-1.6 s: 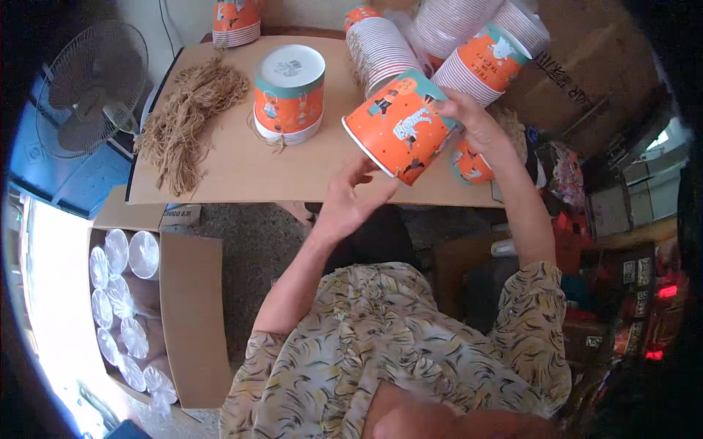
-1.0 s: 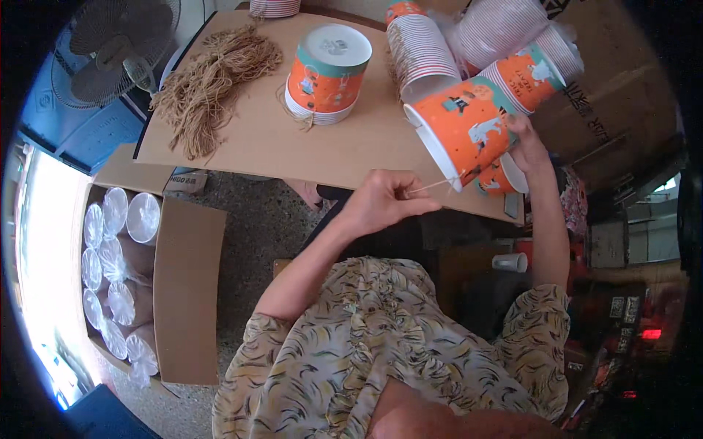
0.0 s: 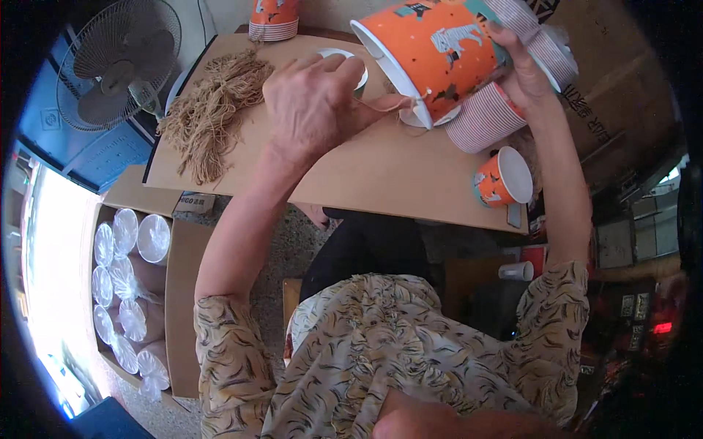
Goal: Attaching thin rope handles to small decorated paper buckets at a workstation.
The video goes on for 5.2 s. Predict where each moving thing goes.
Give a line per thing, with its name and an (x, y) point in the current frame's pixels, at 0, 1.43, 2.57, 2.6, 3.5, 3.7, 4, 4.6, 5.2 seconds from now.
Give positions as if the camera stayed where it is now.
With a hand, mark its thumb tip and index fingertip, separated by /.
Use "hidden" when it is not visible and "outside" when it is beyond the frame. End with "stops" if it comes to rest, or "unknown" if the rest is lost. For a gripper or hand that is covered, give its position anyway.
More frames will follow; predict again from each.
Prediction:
orange Halloween paper bucket with rope handle: (432, 57) (335, 62) (322, 92) (321, 92) (322, 91) (325, 91) (323, 94) (327, 89) (328, 87)
left hand: (398, 99)/(348, 82) (284, 111)/(273, 105) (278, 137)/(283, 125) (279, 136)/(284, 124) (303, 143)/(297, 142) (321, 146)/(303, 141) (311, 142)/(306, 141) (310, 142)/(307, 140) (395, 125)/(394, 116)
right hand: (503, 32)/(473, 22) (344, 40)/(362, 21) (317, 96)/(333, 51) (316, 97)/(333, 51) (311, 99)/(332, 54) (312, 98)/(334, 57) (309, 99)/(332, 57) (309, 101)/(329, 60) (452, 106)/(461, 99)

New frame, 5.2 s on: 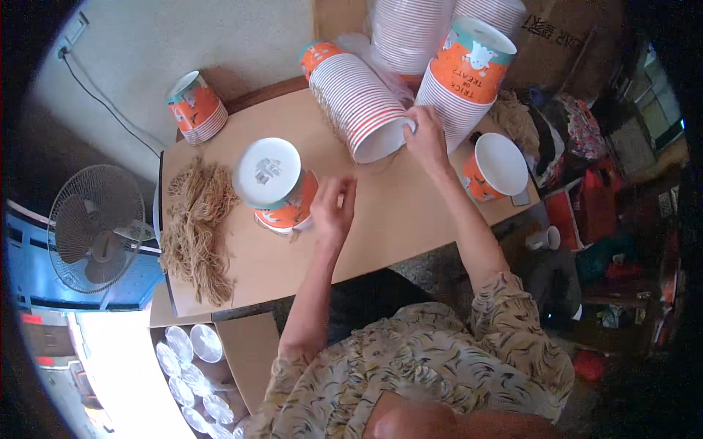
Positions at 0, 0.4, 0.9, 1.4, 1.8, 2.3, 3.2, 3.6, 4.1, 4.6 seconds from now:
orange Halloween paper bucket with rope handle: (383, 138) (375, 140) (388, 158) (390, 181) (358, 154) (326, 105) (322, 81) (320, 109) (329, 114) (313, 118)
left hand: (353, 184)/(347, 178) (354, 152)/(347, 152) (371, 177)/(356, 165) (359, 208)/(364, 170) (319, 197)/(302, 161) (277, 164)/(309, 157) (271, 193)/(277, 199) (282, 165)/(288, 173) (291, 191)/(295, 185) (235, 177)/(225, 175)
right hand: (404, 124)/(410, 113) (402, 123)/(406, 118) (422, 156)/(428, 149) (409, 146)/(381, 120) (362, 107)/(350, 106) (321, 46)/(322, 50) outside outside outside/(340, 0) outside/(317, 6)

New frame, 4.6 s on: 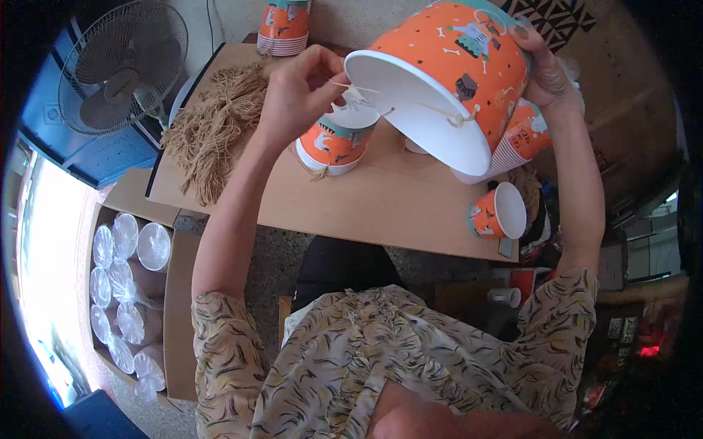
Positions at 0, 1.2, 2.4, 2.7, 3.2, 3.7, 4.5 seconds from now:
orange Halloween paper bucket with rope handle: (442, 85) (393, 44) (341, 111) (339, 113) (338, 119) stops
left hand: (348, 82)/(339, 75) (349, 56)/(342, 70) (291, 134)/(291, 123) (290, 156)/(289, 145) (293, 120)/(293, 119) (316, 183)/(311, 164) (315, 180)/(314, 173)
right hand: (522, 35)/(491, 26) (424, 8)/outside (353, 108)/(350, 62) (354, 115)/(348, 67) (349, 130)/(338, 80) (346, 131)/(336, 79) (341, 133)/(334, 83)

